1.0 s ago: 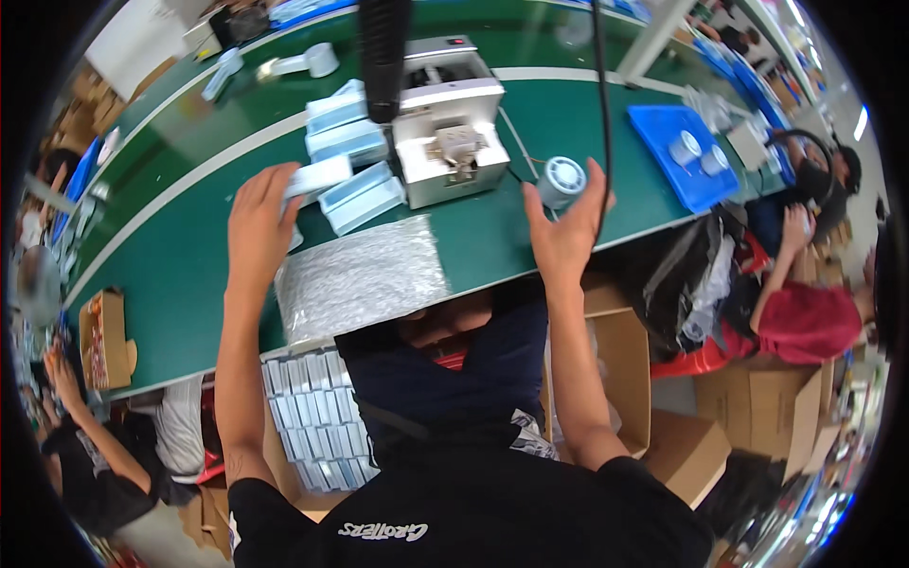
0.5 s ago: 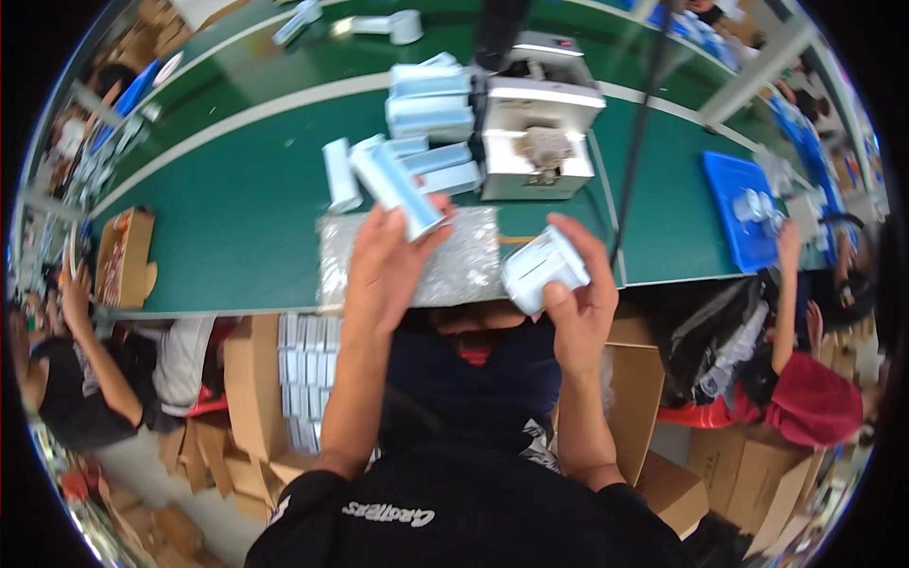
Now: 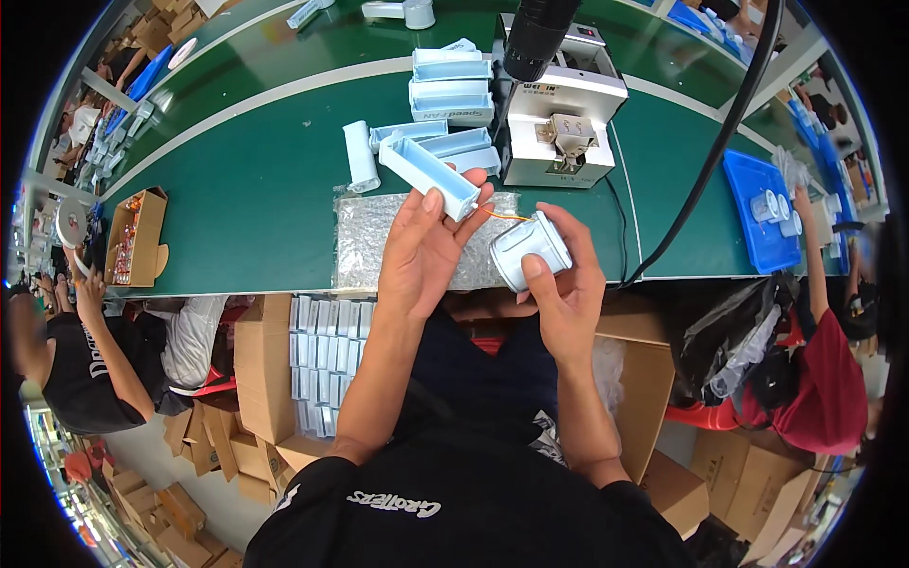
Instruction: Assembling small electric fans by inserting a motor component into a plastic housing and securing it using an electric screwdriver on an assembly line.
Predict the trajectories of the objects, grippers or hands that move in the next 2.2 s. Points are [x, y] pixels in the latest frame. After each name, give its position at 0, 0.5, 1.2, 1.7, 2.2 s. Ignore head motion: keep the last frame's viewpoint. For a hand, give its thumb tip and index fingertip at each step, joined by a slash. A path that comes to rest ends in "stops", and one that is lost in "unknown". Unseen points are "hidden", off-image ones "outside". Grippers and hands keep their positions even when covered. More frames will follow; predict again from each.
light blue rectangular fan handle housing: [429, 176] [452, 210] [463, 209] [486, 208] [557, 192]
light blue round fan motor head with wires: [530, 251] [565, 213] [561, 204] [507, 240] hidden
left hand: [432, 192]/[450, 165] [408, 197]/[454, 179] [420, 189]/[465, 184] [499, 165]/[489, 186] [533, 179]/[534, 174]
right hand: [521, 257]/[543, 207] [548, 233]/[592, 181] [542, 237]/[576, 173] [478, 247]/[530, 209] [527, 214]/[544, 172]

